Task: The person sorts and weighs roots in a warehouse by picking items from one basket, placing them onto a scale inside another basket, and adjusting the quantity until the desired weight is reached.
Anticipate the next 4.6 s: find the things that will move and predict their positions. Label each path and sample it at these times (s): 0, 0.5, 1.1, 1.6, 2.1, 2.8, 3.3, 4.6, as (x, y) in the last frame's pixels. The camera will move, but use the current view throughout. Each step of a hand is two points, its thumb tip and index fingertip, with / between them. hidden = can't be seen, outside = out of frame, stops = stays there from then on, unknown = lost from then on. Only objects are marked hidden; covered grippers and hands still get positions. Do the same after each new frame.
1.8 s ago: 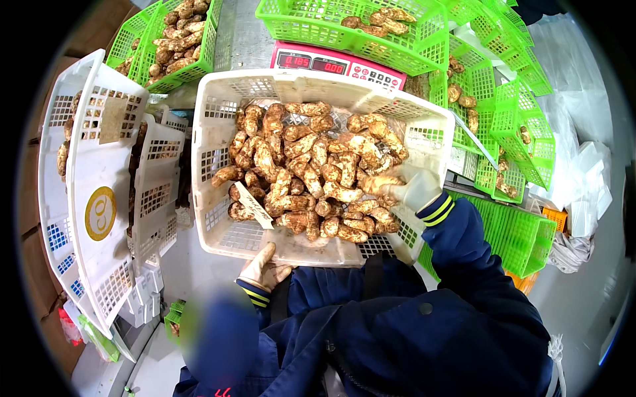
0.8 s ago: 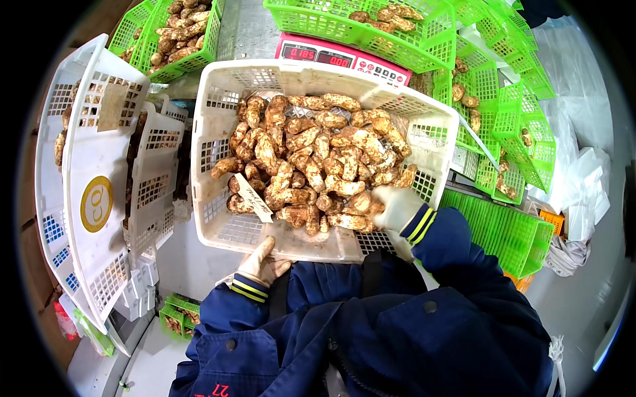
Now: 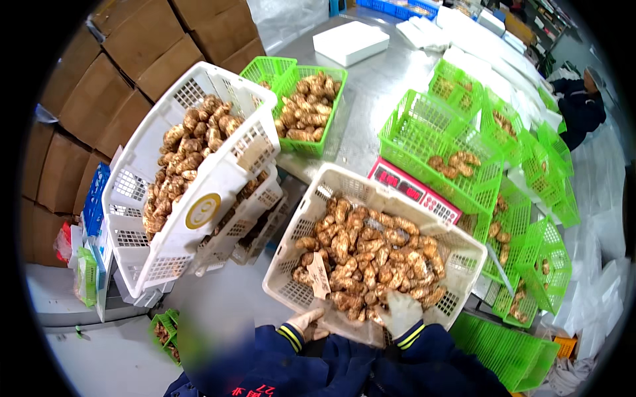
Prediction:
right hand: (379, 308)/(390, 291) (369, 308)/(361, 284) (367, 318)/(362, 286) (380, 299)/(384, 279) (399, 264)/(398, 256) (390, 279)/(384, 258) (406, 318)/(412, 308) (397, 292)/(403, 282)

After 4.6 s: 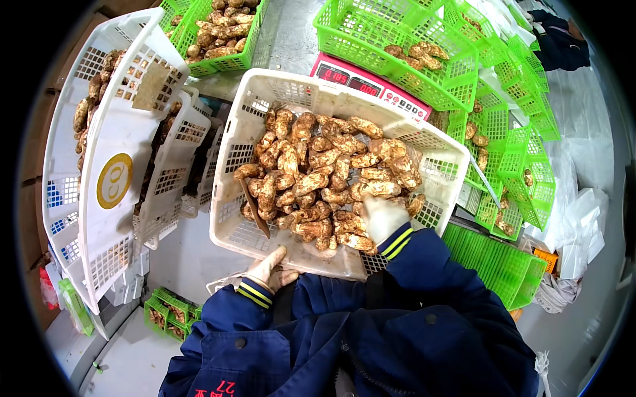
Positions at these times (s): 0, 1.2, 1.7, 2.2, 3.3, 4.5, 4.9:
pale matsutake mushroom: (378, 189) (367, 211) (358, 191) (418, 164) hidden hidden hidden
right hand: (367, 210)/(371, 197) (378, 229)/(348, 198) (351, 211)/(349, 192) (404, 179)/(403, 167) (368, 232)/(367, 215) (381, 229)/(375, 209) (375, 226)/(373, 221)

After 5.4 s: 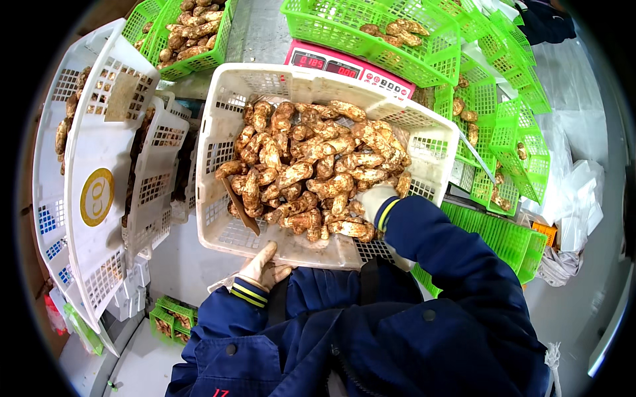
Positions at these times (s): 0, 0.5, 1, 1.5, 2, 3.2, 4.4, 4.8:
slender matsutake mushroom: (358, 207) (369, 190) (356, 178) (346, 182) hidden hidden hidden hidden
right hand: (366, 210)/(363, 200) (382, 201)/(348, 172) (362, 196)/(365, 162) (381, 216)/(364, 191) (386, 199)/(363, 190) (368, 226)/(371, 215) (394, 221)/(391, 214) (362, 220)/(368, 217)

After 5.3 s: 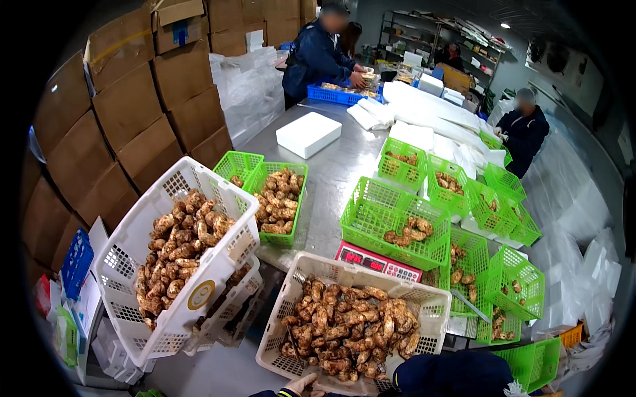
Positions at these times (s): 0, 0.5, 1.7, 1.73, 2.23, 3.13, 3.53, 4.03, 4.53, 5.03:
right hand: (397, 375)/(397, 371) (401, 371)/(399, 368) (390, 367)/(389, 356) (392, 359)/(391, 348) (387, 342)/(391, 330) (403, 339)/(399, 330) (393, 356)/(392, 340) (415, 329)/(417, 324) (404, 332)/(392, 317) (368, 348)/(378, 329)

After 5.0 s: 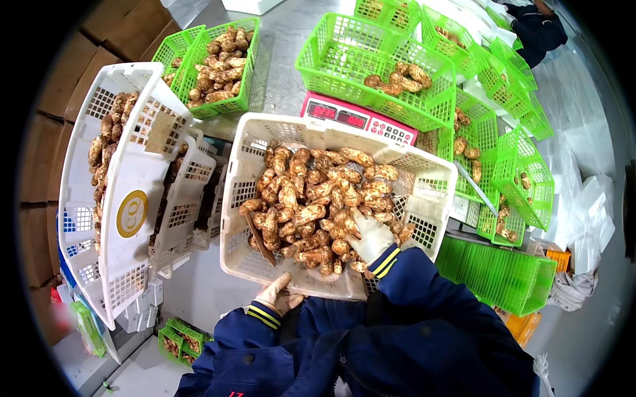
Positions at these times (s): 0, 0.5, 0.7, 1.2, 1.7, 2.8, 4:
white plastic crate of mushrooms: (335, 206) (333, 202) (333, 202) (334, 200) (332, 203) (321, 204) (336, 206)
handful of matsutake mushrooms: hidden hidden hidden hidden hidden (324, 205) (349, 222)
left hand: (285, 275)/(293, 279) (289, 271)/(294, 276) (288, 267)/(293, 270) (290, 266)/(296, 262) (290, 269)/(295, 271) stops
right hand: (350, 236)/(360, 210) (357, 197)/(368, 166) (341, 197)/(347, 169) (399, 198)/(403, 177) (395, 192)/(402, 173) (331, 209)/(314, 193) (356, 212)/(338, 194)

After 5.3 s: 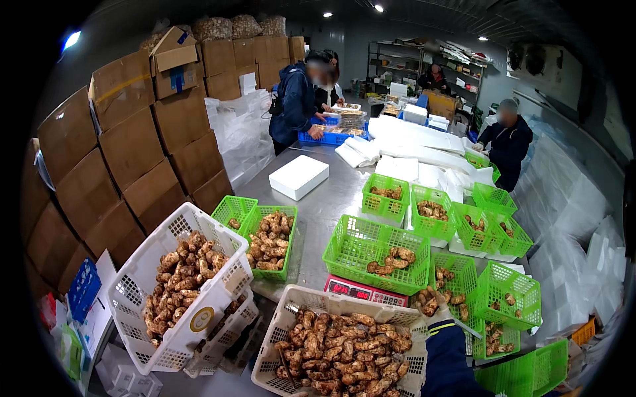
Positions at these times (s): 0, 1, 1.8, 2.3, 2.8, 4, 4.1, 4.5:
handful of matsutake mushrooms: (427, 301) (429, 301) (429, 301) (431, 301) (430, 304) (400, 262) (389, 262) (389, 262)
left hand: (307, 386)/(310, 392) (302, 391)/outside (299, 390)/outside (300, 388)/(306, 396) (299, 389)/(306, 394) outside stops
right hand: (440, 291)/(433, 292) (443, 296)/(431, 285) (444, 297)/(430, 285) (445, 295)/(432, 288) (444, 295)/(431, 289) (399, 267)/(402, 254) (384, 275)/(385, 261) (287, 380)/(281, 346)

